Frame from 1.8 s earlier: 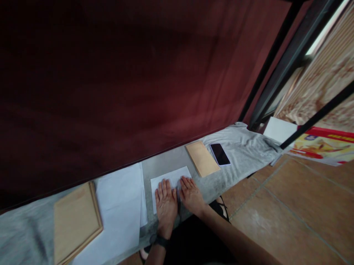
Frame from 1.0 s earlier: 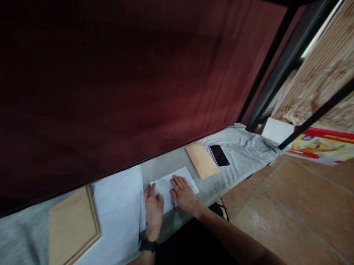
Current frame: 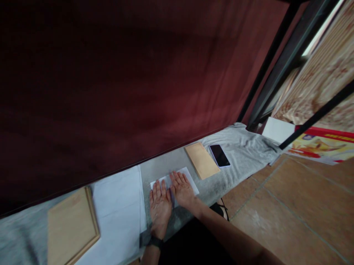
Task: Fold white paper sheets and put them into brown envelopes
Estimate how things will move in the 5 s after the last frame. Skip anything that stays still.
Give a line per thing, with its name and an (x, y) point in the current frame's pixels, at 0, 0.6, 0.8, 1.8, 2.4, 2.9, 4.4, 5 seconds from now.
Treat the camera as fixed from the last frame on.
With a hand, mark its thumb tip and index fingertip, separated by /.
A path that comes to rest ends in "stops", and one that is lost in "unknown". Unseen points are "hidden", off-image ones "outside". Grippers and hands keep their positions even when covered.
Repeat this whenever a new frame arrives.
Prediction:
left hand: (167, 193)/(163, 183) (168, 193)/(163, 182) (167, 192)/(162, 182) (162, 213)/(160, 203) (158, 204)/(146, 193) (159, 199)/(159, 200) (172, 217)/(168, 201) (163, 215)/(167, 202)
right hand: (172, 186)/(172, 176) (181, 197)/(179, 185) (185, 206)/(183, 192) (193, 191)/(193, 182) (193, 179)/(190, 179) (181, 164)/(176, 156) (182, 211)/(178, 196) (185, 209)/(179, 198)

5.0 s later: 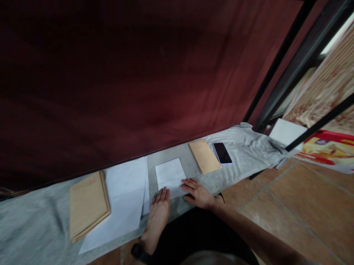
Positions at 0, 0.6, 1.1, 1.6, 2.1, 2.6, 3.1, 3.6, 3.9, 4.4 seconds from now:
left hand: (165, 201)/(169, 191) (161, 198)/(166, 195) (161, 194)/(164, 191) (162, 187)/(163, 187) (160, 201)/(166, 193) (163, 186)/(163, 187) (166, 193)/(166, 194) (164, 180)/(165, 184) (163, 180)/(163, 186) (163, 179)/(162, 183)
right hand: (186, 198)/(180, 188) (190, 191)/(182, 187) (188, 187)/(182, 185) (186, 181)/(188, 186) (188, 188)/(182, 186) (185, 178)/(187, 184) (184, 184)/(184, 186) (185, 173)/(184, 178) (184, 173)/(185, 177) (184, 172)/(185, 174)

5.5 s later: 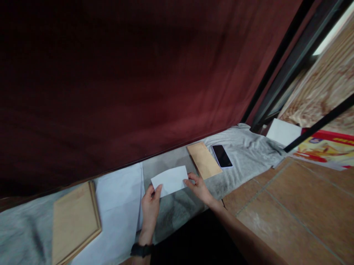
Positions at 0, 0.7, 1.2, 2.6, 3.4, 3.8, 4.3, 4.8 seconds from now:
folded white paper sheet: (170, 181) (177, 194) (177, 184) (175, 182) (175, 181) (175, 182) stops
left hand: (161, 187)/(161, 187) (161, 201)/(159, 190) (159, 185)/(160, 178) (173, 194)/(174, 181) (170, 200)/(170, 187) (169, 196)/(169, 186) (172, 182)/(170, 173) (174, 204)/(172, 190)
right hand: (185, 180)/(184, 182) (186, 198)/(181, 191) (186, 189)/(187, 191) (175, 182)/(174, 173) (170, 184)/(168, 176) (176, 194)/(172, 184) (178, 200)/(174, 189) (180, 198)/(175, 190)

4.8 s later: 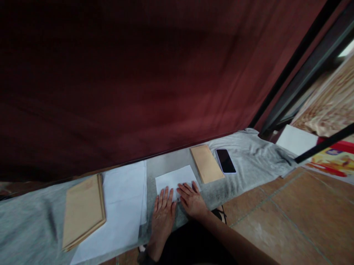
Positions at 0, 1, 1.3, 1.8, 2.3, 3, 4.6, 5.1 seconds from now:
left hand: (174, 204)/(173, 190) (177, 206)/(177, 198) (178, 207)/(176, 196) (174, 207)/(176, 194) (175, 192)/(178, 181) (176, 200)/(177, 187) (172, 206)/(168, 191) (172, 206)/(169, 192)
right hand: (180, 199)/(176, 191) (160, 194)/(156, 190) (159, 185)/(157, 179) (178, 208)/(174, 195) stops

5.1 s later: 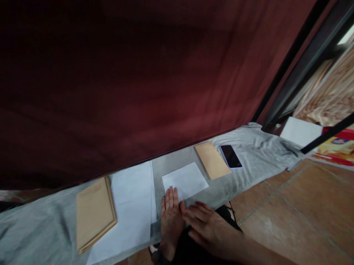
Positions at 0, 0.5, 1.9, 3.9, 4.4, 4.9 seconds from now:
folded white paper sheet: (185, 182) (184, 182) (183, 182) (173, 193) (183, 191) (178, 183)
left hand: (180, 204)/(176, 190) (181, 196)/(177, 189) (183, 192)/(175, 181) unknown
right hand: (195, 232)/(185, 216) (208, 233)/(206, 240) (197, 207)/(193, 197) (179, 217)/(174, 214) (204, 188)/(198, 184) (189, 187)/(184, 181)

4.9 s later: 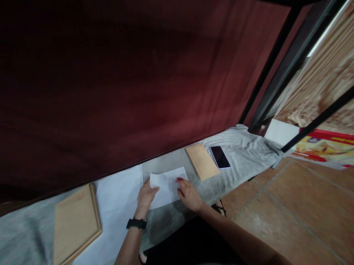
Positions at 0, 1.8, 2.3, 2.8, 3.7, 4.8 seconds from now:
folded white paper sheet: (169, 186) (168, 186) (168, 190) (168, 193) (175, 192) (173, 185)
right hand: (180, 190)/(175, 184) (176, 182)/(177, 171) (176, 197)/(173, 195) (182, 209)/(174, 208) (191, 206)/(186, 205) (187, 184)/(186, 177)

